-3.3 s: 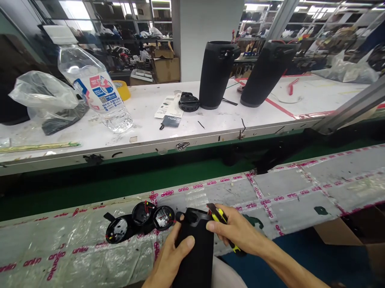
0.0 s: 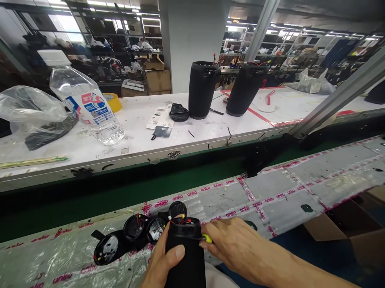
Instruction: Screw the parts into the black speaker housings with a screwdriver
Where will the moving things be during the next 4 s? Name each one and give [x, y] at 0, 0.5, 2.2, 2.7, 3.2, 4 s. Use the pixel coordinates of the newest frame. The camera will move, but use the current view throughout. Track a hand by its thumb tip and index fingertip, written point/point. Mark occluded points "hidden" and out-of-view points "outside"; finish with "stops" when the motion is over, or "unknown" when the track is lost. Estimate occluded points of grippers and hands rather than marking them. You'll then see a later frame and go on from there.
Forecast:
yellow and black hand tool: [207, 238] [208, 243] hidden hidden [195, 234] [190, 234]
black speaker housing: [185, 254] [187, 255] hidden hidden [177, 252] [178, 246]
left hand: [178, 244]/[182, 216] [185, 248]/[178, 220] unknown

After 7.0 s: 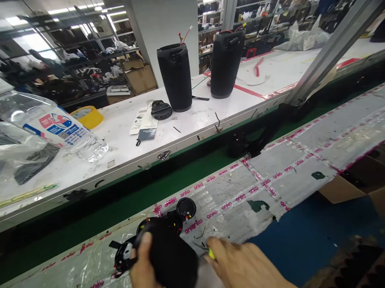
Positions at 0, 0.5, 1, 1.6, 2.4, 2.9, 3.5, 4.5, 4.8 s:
yellow and black hand tool: [211, 254] [200, 247] [199, 247] [202, 247] [201, 244] [204, 231] [201, 237] [204, 226] [204, 229]
black speaker housing: [171, 256] [181, 267] [181, 270] [183, 270] [186, 266] [186, 264] [186, 266] [190, 264] [188, 267]
left hand: [149, 233]/[143, 231] [161, 240]/[171, 230] [163, 246]/[171, 224] [173, 253]/[168, 227] [175, 248]/[174, 225] [171, 245]/[183, 234] [171, 247]/[172, 222] [170, 250]/[172, 227] [181, 254]/[171, 223]
right hand: [214, 253]/[214, 256] [202, 253]/[204, 252] [210, 243]/[204, 246] [217, 240]/[208, 245] [208, 241]/[210, 248] [198, 238]/[204, 231] [197, 243]/[205, 235] [200, 235]/[196, 224] [200, 238]/[198, 230]

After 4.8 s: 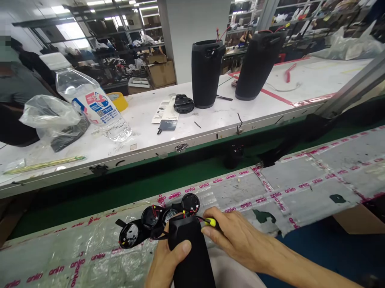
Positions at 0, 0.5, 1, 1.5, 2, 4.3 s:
yellow and black hand tool: [211, 222] [211, 225] [216, 236] [214, 236] [215, 239] [222, 189]
black speaker housing: [191, 253] [193, 252] [195, 253] [195, 253] [197, 253] [207, 196]
left hand: [187, 239]/[178, 211] [185, 238]/[184, 214] [199, 239]/[196, 217] [199, 239]/[194, 218] [203, 239]/[195, 217] unknown
right hand: [207, 230]/[204, 222] [209, 235]/[206, 231] [215, 236]/[218, 236] [220, 233]/[218, 239] [238, 238]/[229, 245] [219, 188]/[216, 184]

